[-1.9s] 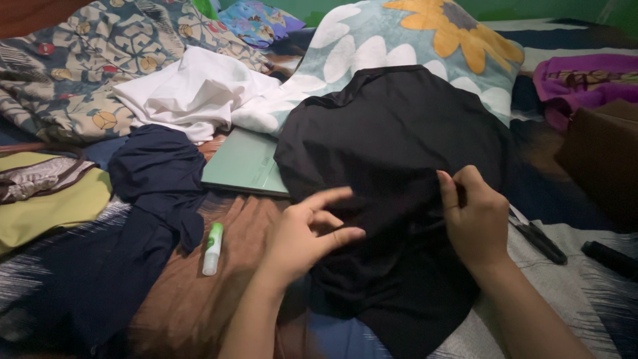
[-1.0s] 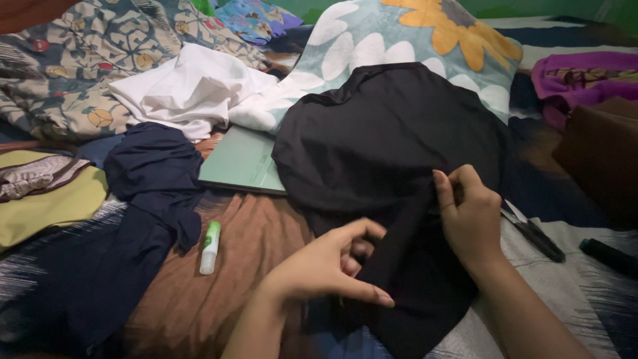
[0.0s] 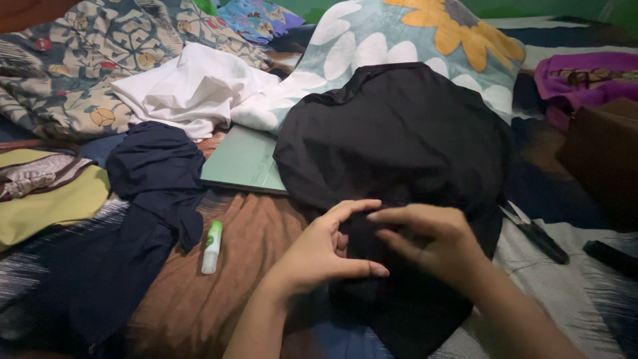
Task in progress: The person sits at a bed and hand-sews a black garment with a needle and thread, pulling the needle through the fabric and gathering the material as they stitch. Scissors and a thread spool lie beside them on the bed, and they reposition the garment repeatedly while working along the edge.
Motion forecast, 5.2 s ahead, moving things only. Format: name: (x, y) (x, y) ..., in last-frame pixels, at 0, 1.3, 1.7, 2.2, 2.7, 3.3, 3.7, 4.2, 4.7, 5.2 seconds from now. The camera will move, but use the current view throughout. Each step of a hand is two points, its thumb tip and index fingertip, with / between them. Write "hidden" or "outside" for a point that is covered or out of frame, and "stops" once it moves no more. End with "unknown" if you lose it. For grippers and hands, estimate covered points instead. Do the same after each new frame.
sewing needle with thread: hidden hidden hidden (384, 209) (379, 211) (372, 213) stops
left hand: (379, 274)/(381, 208) (361, 233)/(357, 179) (366, 238)/(356, 176) (368, 232)/(354, 169) (369, 235)/(362, 173) (368, 236)/(368, 175) (369, 239)/(373, 180) (371, 244)/(381, 187) (373, 244)/(385, 191) (360, 215)/(361, 186)
right hand: (385, 239)/(378, 219) (399, 276)/(381, 244) (405, 215)/(396, 208) (391, 220)/(393, 211) (391, 219)/(382, 196) (381, 226)/(388, 223) (377, 228)/(386, 228) (379, 230)/(387, 228) (379, 224)/(386, 220) (374, 227)/(379, 226)

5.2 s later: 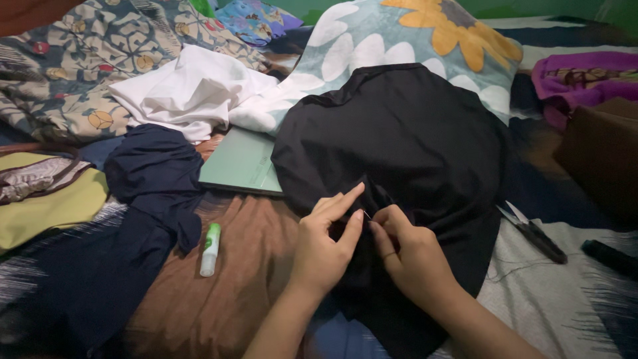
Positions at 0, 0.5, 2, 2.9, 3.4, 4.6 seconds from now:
sewing needle with thread: (367, 215) (365, 216) (361, 222) (358, 226) hidden (363, 223)
left hand: (358, 216)/(360, 187) (362, 213)/(357, 182) (352, 206)/(350, 183) (348, 206)/(352, 188) (354, 213)/(357, 195) (356, 209)/(357, 191)
right hand: (373, 228)/(377, 227) (372, 232)/(372, 223) (370, 224)/(363, 229) (365, 230)/(360, 233) (371, 231)/(367, 231) (370, 231)/(367, 227)

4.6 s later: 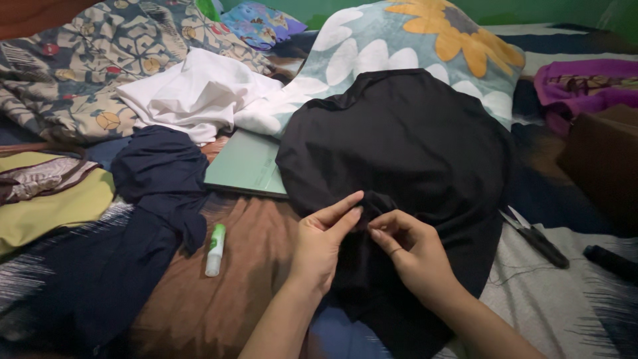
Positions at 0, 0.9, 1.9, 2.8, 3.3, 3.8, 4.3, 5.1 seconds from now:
left hand: (358, 212)/(360, 194) (359, 212)/(362, 193) (355, 207)/(358, 191) (362, 215)/(366, 193) (359, 213)/(365, 195) (361, 216)/(369, 196) (369, 227)/(379, 208) (364, 220)/(371, 199)

